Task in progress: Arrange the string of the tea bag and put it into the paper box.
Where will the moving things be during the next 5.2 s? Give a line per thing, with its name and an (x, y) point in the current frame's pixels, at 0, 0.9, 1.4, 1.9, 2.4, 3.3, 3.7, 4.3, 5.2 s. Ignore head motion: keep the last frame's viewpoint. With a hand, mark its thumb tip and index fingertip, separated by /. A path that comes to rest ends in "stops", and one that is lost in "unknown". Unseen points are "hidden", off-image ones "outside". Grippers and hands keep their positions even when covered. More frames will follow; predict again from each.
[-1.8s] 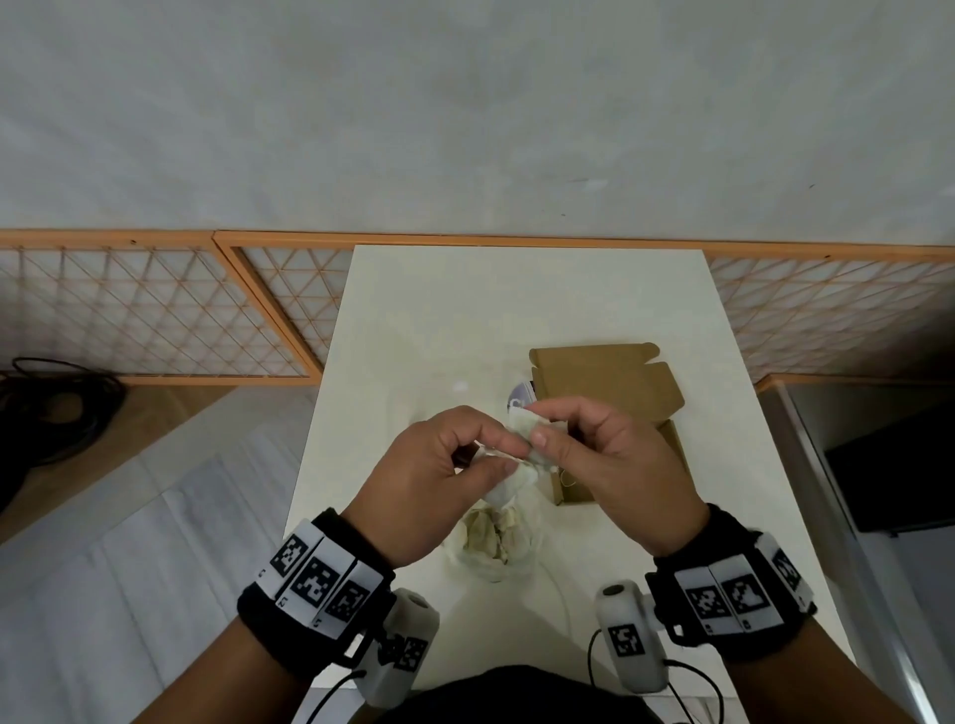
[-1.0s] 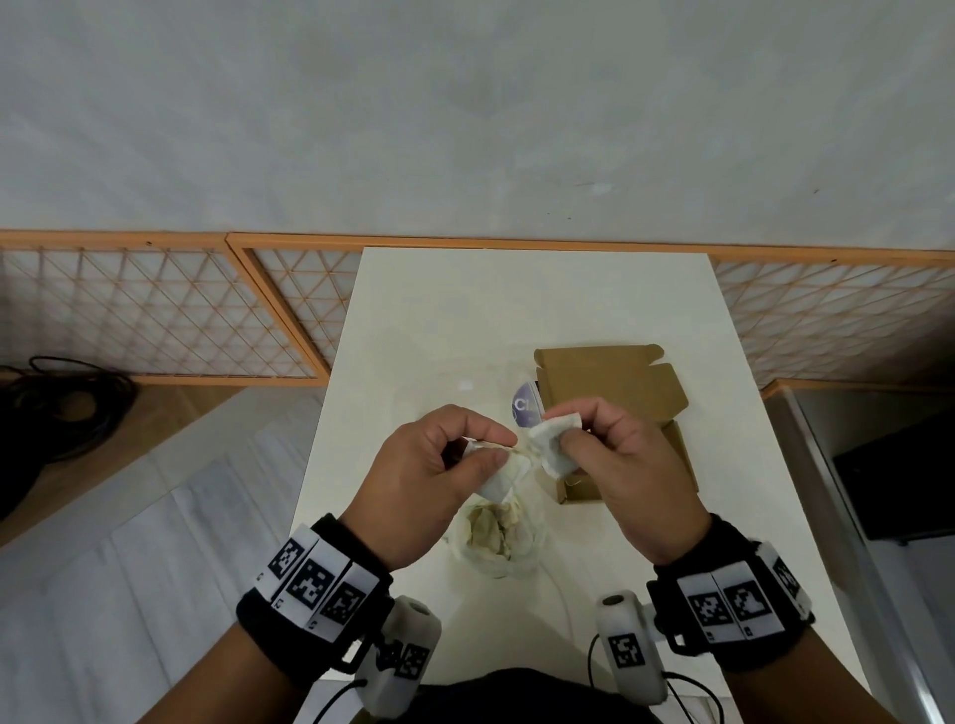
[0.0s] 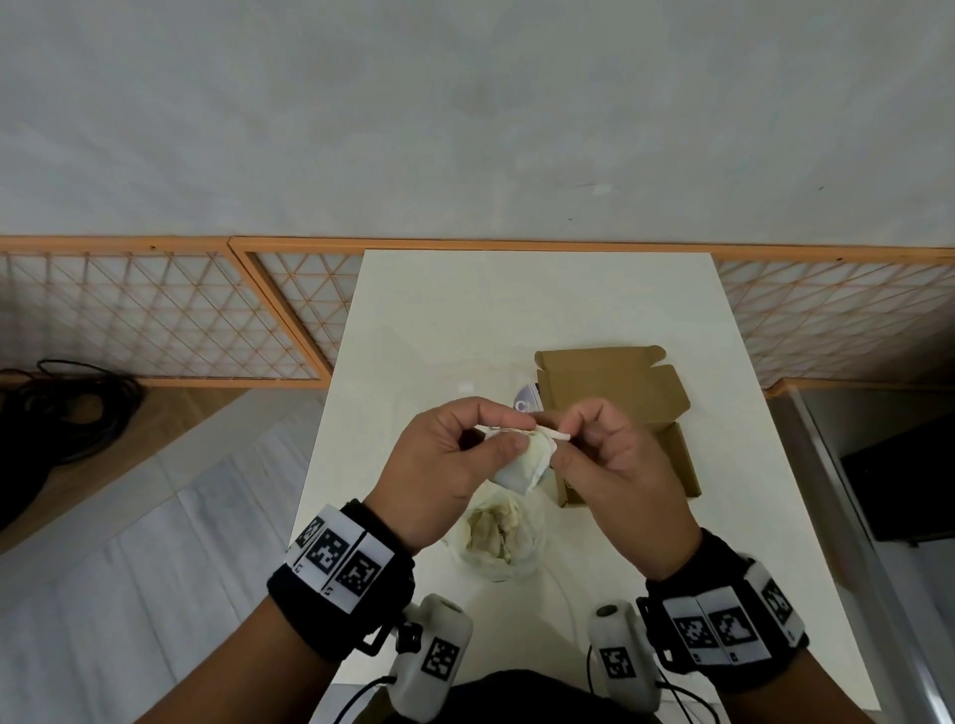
white tea bag bundle: (524, 460) (553, 442) (616, 445) (577, 453) stops
white tea bag bundle: hidden hidden hidden hidden hidden (508, 527) (548, 498) (536, 483) (486, 482)
left hand: (519, 435)/(526, 425) (521, 461)/(522, 444) (485, 529)/(485, 526) (470, 532)/(467, 525) (476, 535)/(481, 510) (466, 534)/(470, 483) (479, 536)/(477, 498) (508, 507)/(521, 480) (489, 448)/(474, 484)
right hand: (547, 448)/(560, 443) (566, 455)/(552, 448) (616, 451)/(611, 453) (584, 457)/(586, 467) (589, 467)/(594, 450) (512, 525)/(506, 521) (528, 504)/(517, 479) (511, 491)/(507, 436) (496, 466)/(501, 481)

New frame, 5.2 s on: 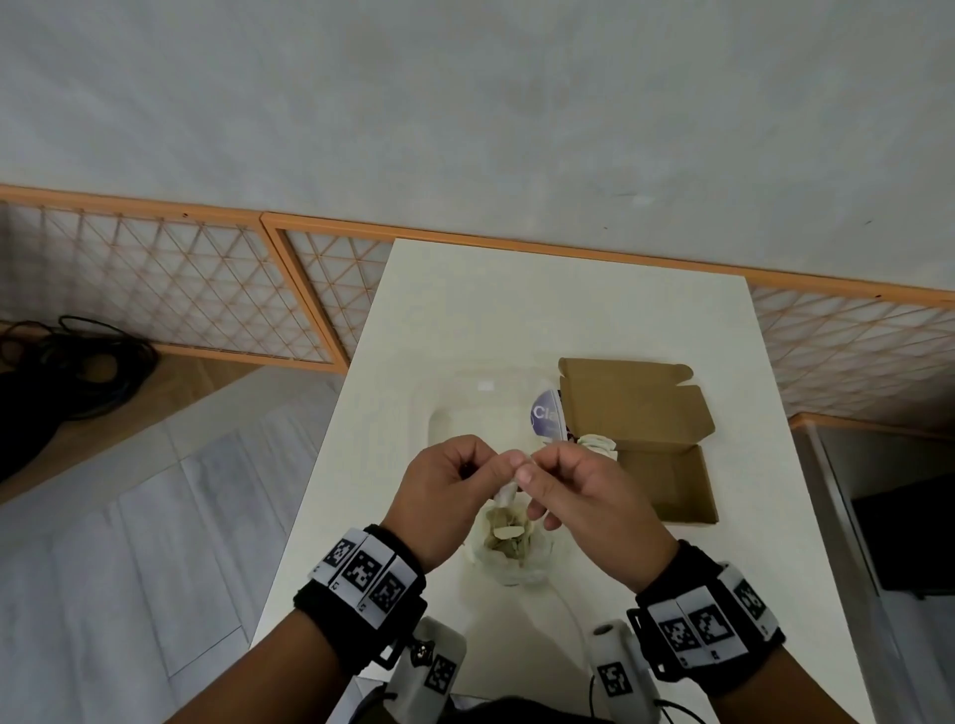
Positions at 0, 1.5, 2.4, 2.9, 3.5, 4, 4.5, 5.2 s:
white tea bag bundle: (512, 485) (453, 467) (505, 436) (506, 429) (471, 453) (451, 472) (442, 474) (513, 517)
left hand: (521, 451)/(499, 486) (449, 459)/(447, 464) (498, 429)/(492, 433) (508, 437)/(502, 440) (469, 440)/(476, 433) (442, 460)/(448, 454) (435, 460)/(439, 453) (519, 509)/(525, 500)
right hand: (524, 469)/(527, 485) (515, 508)/(517, 515) (549, 404)/(534, 379) (537, 420)/(528, 377) (524, 462)/(517, 455) (522, 536)/(511, 530) (523, 510)/(521, 517) (543, 458)/(540, 461)

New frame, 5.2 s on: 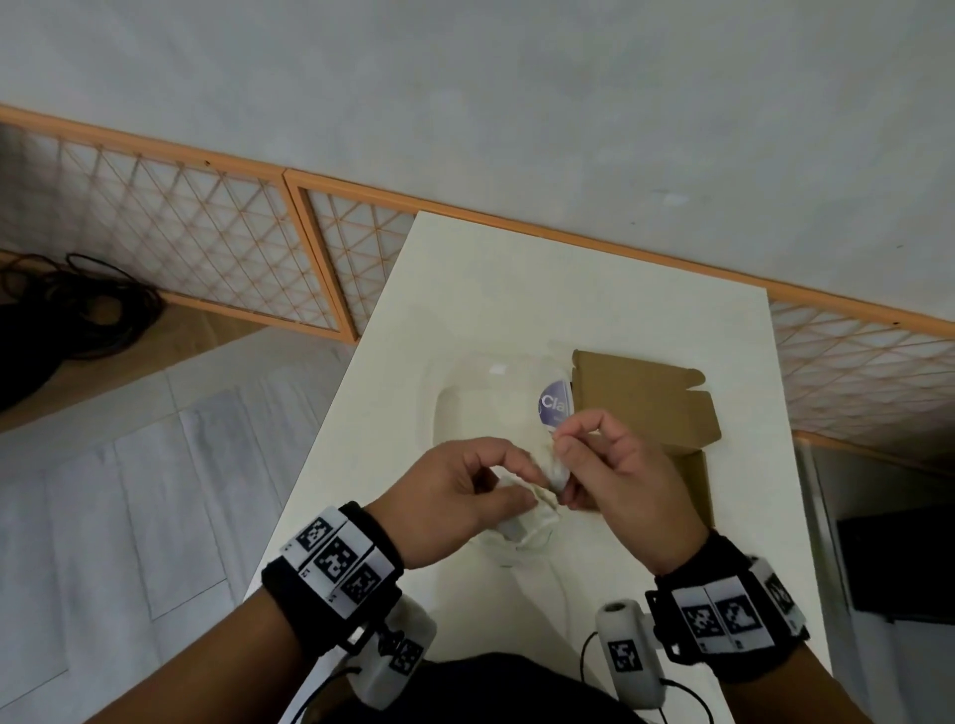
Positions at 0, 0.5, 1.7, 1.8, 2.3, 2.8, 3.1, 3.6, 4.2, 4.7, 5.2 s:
white tea bag bundle: (527, 500) (520, 489) (499, 468) (497, 467) (521, 464) (554, 462) (552, 449) (612, 467) (590, 474) (597, 473) (600, 475)
left hand: (535, 492)/(541, 484) (516, 476)/(532, 479) (506, 466)/(515, 464) (498, 465)/(508, 462) (517, 448)/(535, 428) (555, 447)/(554, 432) (552, 427)/(548, 423) (532, 463)/(532, 461) (483, 510)/(488, 507) (490, 512)/(495, 508) (507, 520)/(499, 493)
right hand: (561, 445)/(558, 447) (571, 451)/(567, 455) (559, 447)/(552, 454) (557, 446)/(555, 454) (558, 445)/(558, 462) (568, 411)/(557, 408) (583, 426)/(547, 429) (614, 466)/(617, 476) (586, 470)/(594, 485) (607, 472)/(621, 470) (508, 522)/(503, 509)

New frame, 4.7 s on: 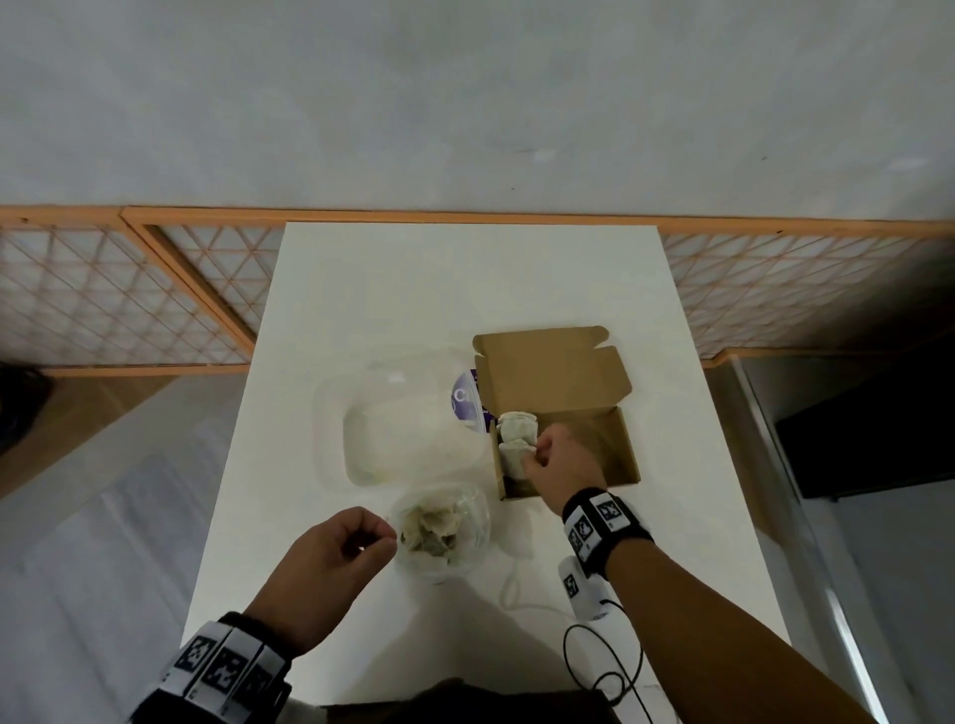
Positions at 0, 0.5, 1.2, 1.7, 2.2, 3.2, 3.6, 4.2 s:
white tea bag bundle: hidden hidden (459, 503) (459, 471) (471, 438) (442, 462) (426, 456) (376, 478)
left hand: (391, 545)/(393, 541) (420, 543)/(412, 513) (419, 542)/(415, 509) (421, 479)/(421, 456) (417, 470)/(432, 485) (385, 400)/(392, 387) (387, 411)/(394, 406) (360, 465)/(366, 475)
right hand: (525, 457)/(539, 451) (432, 538)/(426, 525) (454, 506)/(445, 474) (450, 473)/(450, 432) (480, 419)/(470, 389) (457, 448)/(440, 467) (437, 446)/(442, 481) (444, 523)/(428, 511)

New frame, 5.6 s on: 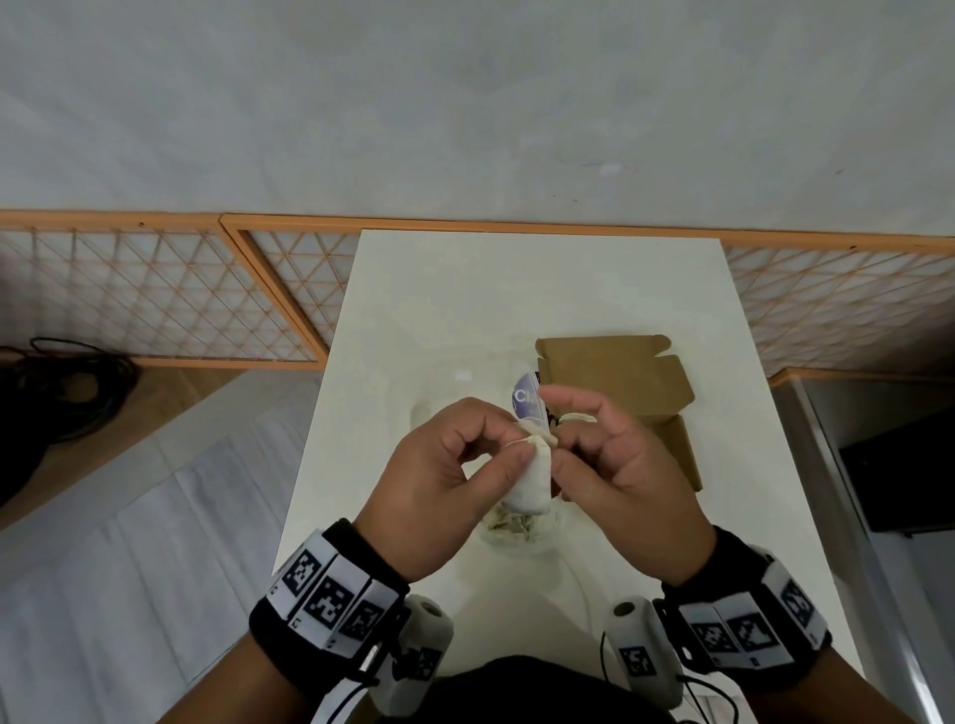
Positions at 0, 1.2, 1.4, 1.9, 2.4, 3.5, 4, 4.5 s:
white tea bag bundle: (530, 469) (530, 455) (514, 439) (562, 464) (597, 458) (550, 491) (512, 466) (445, 481)
left hand: (520, 449)/(521, 455) (520, 450)/(518, 447) (492, 422)/(493, 424) (561, 488)/(562, 475) (592, 474)/(593, 468) (546, 483)/(549, 487) (505, 448)/(513, 417) (443, 463)/(446, 465)
right hand: (550, 450)/(542, 396) (576, 369)/(570, 359) (606, 353)/(589, 340) (622, 334)/(605, 323) (660, 334)/(642, 315) (563, 445)/(546, 448) (529, 433)/(518, 441) (520, 493)/(505, 493)

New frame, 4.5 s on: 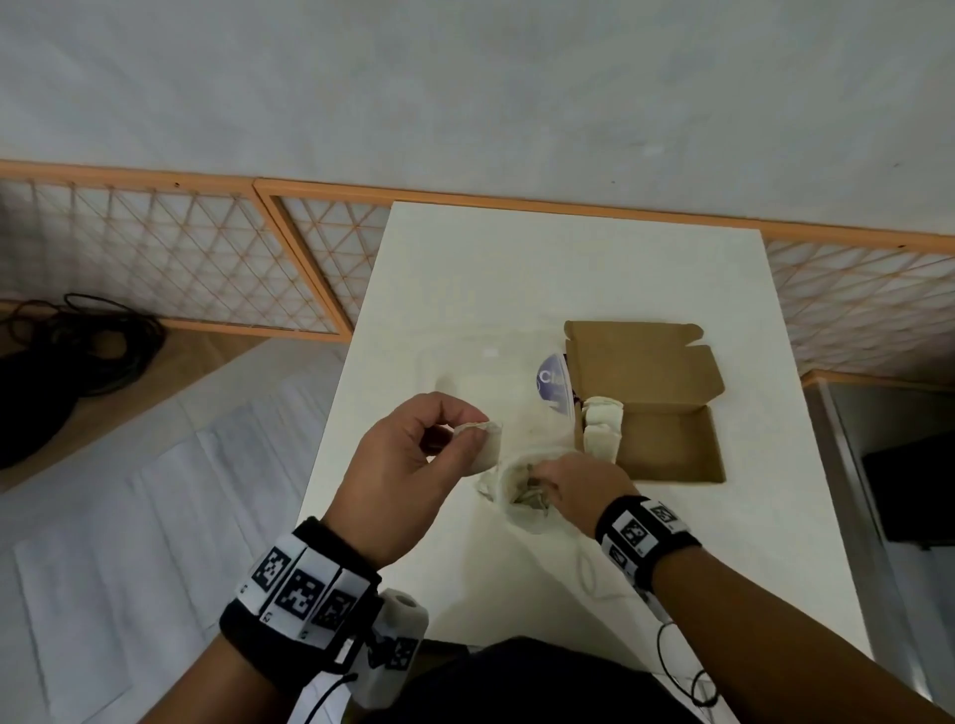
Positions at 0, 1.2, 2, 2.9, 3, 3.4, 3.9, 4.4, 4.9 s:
white tea bag bundle: (480, 446) (629, 426) (631, 442) (609, 435) (601, 433) (592, 413) (637, 401) (656, 437) (639, 423)
left hand: (480, 429)/(482, 431) (628, 443)/(632, 435) (628, 451)/(632, 445) (608, 425)/(618, 420) (600, 418)/(614, 400) (587, 400)/(596, 389) (574, 407)/(571, 398) (504, 479)/(498, 481) (505, 493)/(501, 495)
right hand: (542, 471)/(526, 470) (659, 346)/(646, 355) (689, 347)/(700, 320) (630, 395)/(623, 417) (631, 391)/(610, 399) (600, 416)/(585, 396) (641, 407)/(640, 406) (659, 440)/(667, 448) (639, 427)/(652, 422)

